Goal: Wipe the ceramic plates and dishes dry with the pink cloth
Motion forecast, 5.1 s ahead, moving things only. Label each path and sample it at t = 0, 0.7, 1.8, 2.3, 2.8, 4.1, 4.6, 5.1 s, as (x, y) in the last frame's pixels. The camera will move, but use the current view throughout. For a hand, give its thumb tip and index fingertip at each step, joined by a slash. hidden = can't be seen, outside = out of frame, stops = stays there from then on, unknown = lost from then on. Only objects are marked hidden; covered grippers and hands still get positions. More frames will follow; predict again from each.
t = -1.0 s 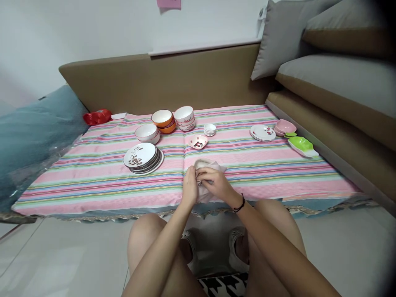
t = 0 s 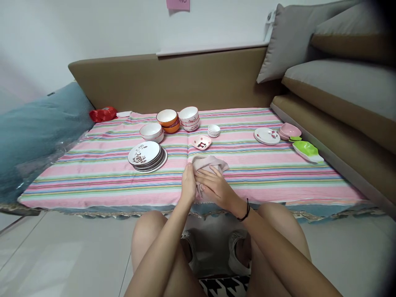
cream square dish with red cartoon print: (199, 170) (204, 172) (210, 185) (211, 197) (204, 176) (210, 194) (210, 187) (210, 172)
pink cloth: (210, 165) (210, 164) (224, 186) (220, 188) (221, 184) (223, 190) (225, 187) (220, 184)
left hand: (191, 162)/(198, 165) (193, 160)/(201, 165) (206, 164)/(208, 177) (210, 173)/(209, 183) (197, 160)/(201, 173) (211, 173)/(210, 191) (208, 167)/(208, 183) (199, 162)/(204, 175)
right hand: (202, 185)/(192, 180) (201, 188)/(196, 172) (221, 168)/(222, 173) (215, 172)/(217, 178) (221, 167)/(223, 172) (216, 173)/(220, 181) (217, 167)/(221, 176) (224, 162)/(227, 172)

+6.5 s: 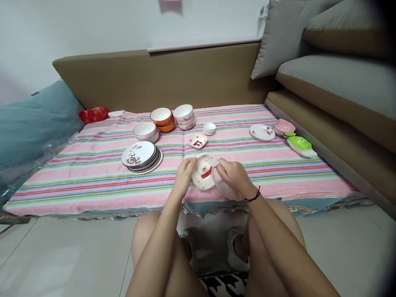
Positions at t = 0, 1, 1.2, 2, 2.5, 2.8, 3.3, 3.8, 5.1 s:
cream square dish with red cartoon print: (204, 172) (201, 171) (199, 167) (209, 175) (206, 162) (210, 161) (208, 169) (213, 174) hidden
pink cloth: (224, 185) (211, 181) (210, 182) (222, 180) (216, 180) (219, 176) (221, 180) (230, 165) (211, 178)
left hand: (198, 160)/(200, 162) (191, 161)/(196, 169) (189, 160)/(196, 165) (207, 169)/(209, 169) (205, 163)/(215, 163) (208, 163)/(212, 162) (198, 163)/(208, 168) (206, 164)/(212, 172) unknown
right hand: (218, 165)/(221, 172) (215, 166)/(216, 172) (215, 166)/(216, 173) (221, 162)/(226, 172) (220, 164)/(220, 170) (221, 162)/(222, 171) (229, 158)/(222, 162) (233, 158)/(210, 167) (214, 167)/(211, 160)

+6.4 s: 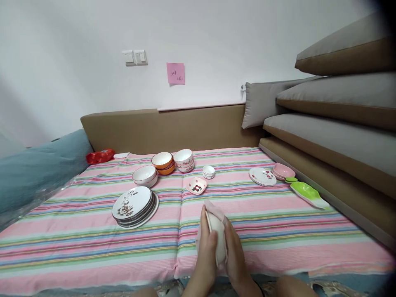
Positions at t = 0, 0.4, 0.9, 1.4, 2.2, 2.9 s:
cream square dish with red cartoon print: (216, 237) (193, 230) hidden hidden (221, 228) (214, 236)
pink cloth: (216, 214) (209, 247) (220, 243) (223, 254) (238, 259) (230, 244)
left hand: (211, 226)/(213, 213) (189, 212)/(210, 216) unknown
right hand: (226, 227)/(218, 213) (225, 232)/(206, 236) (220, 222)/(211, 213) (220, 224)/(209, 212) (232, 220)/(210, 244) (218, 218)/(218, 217)

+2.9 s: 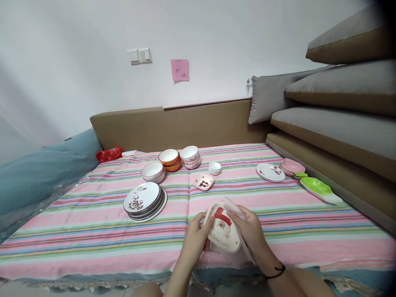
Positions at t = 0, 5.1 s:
cream square dish with red cartoon print: (222, 229) (207, 224)
pink cloth: (238, 235) (222, 215)

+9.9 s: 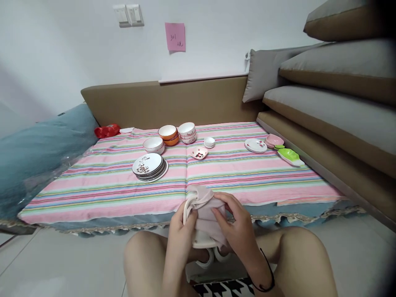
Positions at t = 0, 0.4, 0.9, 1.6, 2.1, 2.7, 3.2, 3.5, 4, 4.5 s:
cream square dish with red cartoon print: (202, 229) (214, 243) (209, 213) (214, 224) (229, 232) (212, 233) (212, 234) (211, 235) (211, 236) (202, 214)
pink cloth: (208, 214) (222, 231) (222, 213) (226, 222) (240, 230) (222, 234) (206, 239) (203, 229) (217, 236) (203, 203)
left hand: (197, 209)/(198, 201) (213, 217)/(214, 206) (213, 197)/(210, 194) (213, 199)/(216, 197) (230, 204)/(231, 206) (212, 206)/(210, 207) unknown
right hand: (217, 208)/(212, 196) (220, 213)/(213, 201) (225, 205)/(225, 190) (225, 204)/(222, 199) (237, 207)/(233, 205) (222, 210)/(220, 216) (207, 218)/(208, 226) (204, 211)/(203, 219) (211, 214)/(218, 221) (207, 193)/(210, 192)

